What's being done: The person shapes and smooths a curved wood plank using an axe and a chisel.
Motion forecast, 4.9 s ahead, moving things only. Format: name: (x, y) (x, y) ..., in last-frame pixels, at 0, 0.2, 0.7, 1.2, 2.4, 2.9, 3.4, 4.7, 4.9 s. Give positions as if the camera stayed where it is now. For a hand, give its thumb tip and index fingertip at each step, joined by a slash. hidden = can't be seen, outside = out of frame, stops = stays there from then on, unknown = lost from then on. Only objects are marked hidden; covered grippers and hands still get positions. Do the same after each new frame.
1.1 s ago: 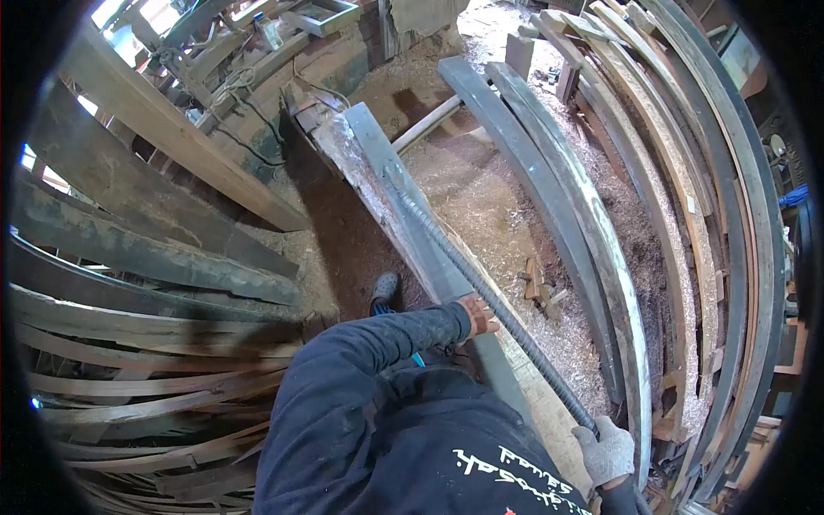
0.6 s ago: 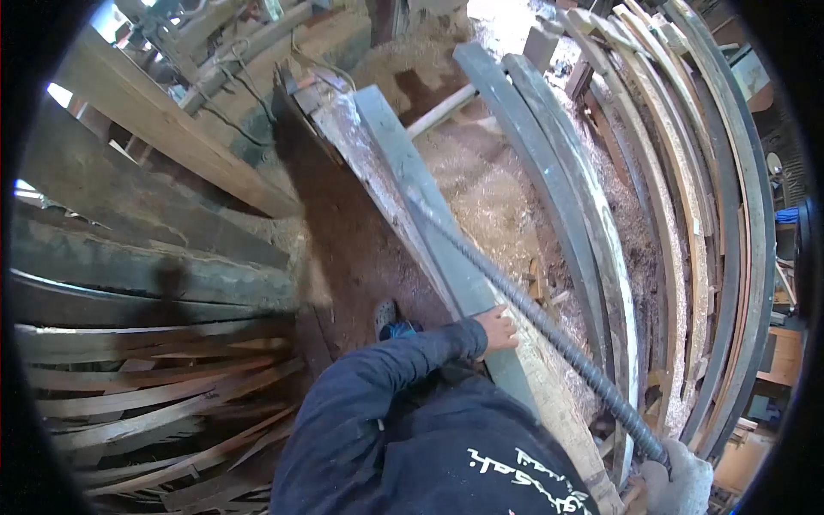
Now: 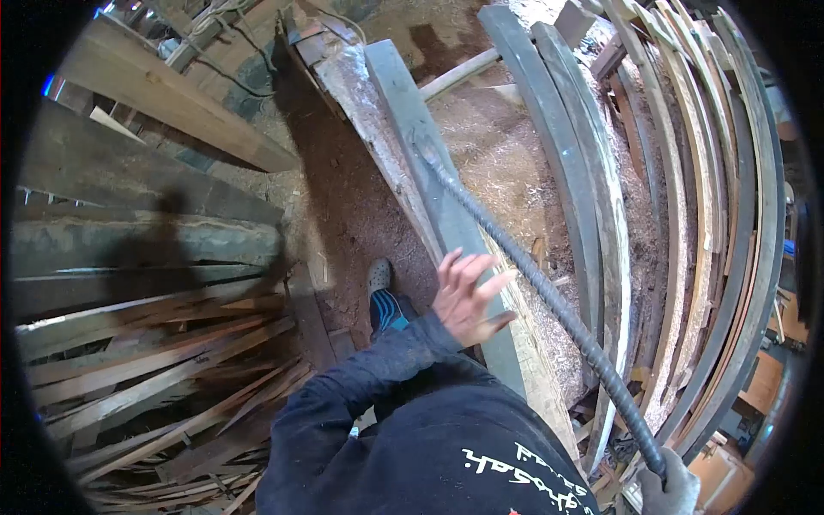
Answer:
long ribbed steel chisel bar: (537, 279) (546, 284) (529, 293) (528, 303) (503, 289) (506, 300) (512, 331) (520, 361) (525, 382)
long grey wood plank: (466, 264) (466, 264) (466, 264) (466, 264) (466, 264) (466, 264) (466, 264) (502, 350) (509, 366)
left hand: (515, 314)/(513, 272) (553, 298)/(563, 268) (540, 284)/(530, 280) (534, 306)/(537, 302) (505, 284)/(510, 279) (499, 293)/(502, 288) (518, 346)/(526, 339) (525, 368)/(535, 356) (518, 392)/(527, 374)
right hand: (647, 474)/(660, 451) (668, 483)/(683, 456) (616, 472)/(624, 463) (615, 474)/(622, 464) (572, 438)/(586, 442) (558, 438)/(571, 441) (566, 473)/(576, 472) (551, 454)/(559, 453) (556, 466)/(562, 466)

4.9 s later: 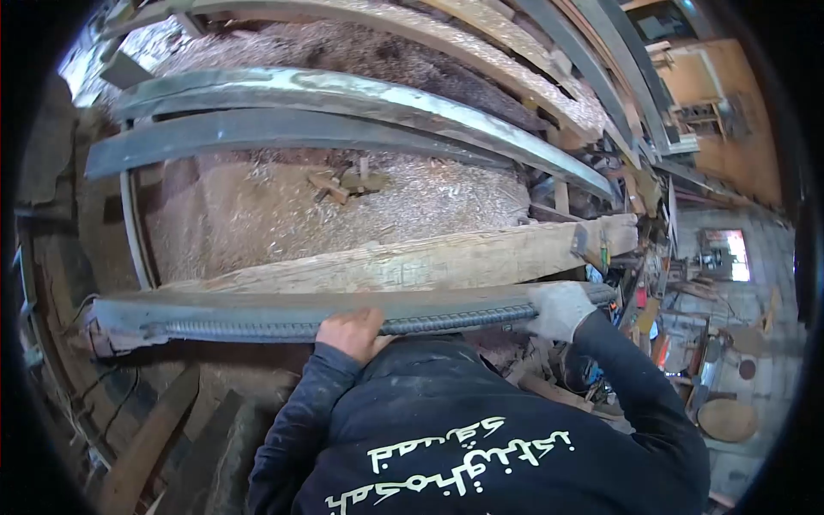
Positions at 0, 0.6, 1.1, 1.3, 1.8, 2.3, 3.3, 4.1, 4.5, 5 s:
long ribbed steel chisel bar: (386, 327) (422, 328) (416, 307) (399, 274) (319, 298) (314, 300) (318, 313) (319, 310) (349, 304) (347, 297)
long grey wood plank: (384, 309) (416, 309) (400, 289) (387, 283) (310, 307) (310, 303) (322, 305) (320, 305) (367, 288) (355, 280)
left hand: (393, 339)/(376, 323) (378, 336)/(371, 325) (370, 316)/(364, 305) (359, 291)/(354, 275) (359, 286)/(355, 273) (411, 312)/(369, 295) (413, 325)/(366, 314) (417, 321)/(368, 307) (410, 315)/(372, 264) (412, 305)/(379, 242)
right hand: (525, 320)/(534, 307) (512, 320)/(514, 292) (506, 288)/(501, 267) (511, 285)/(501, 262) (544, 279)/(545, 251) (547, 287)/(556, 271) (551, 302)/(558, 293) (542, 296)/(544, 281) (521, 291)/(520, 258) (511, 284)/(501, 230)

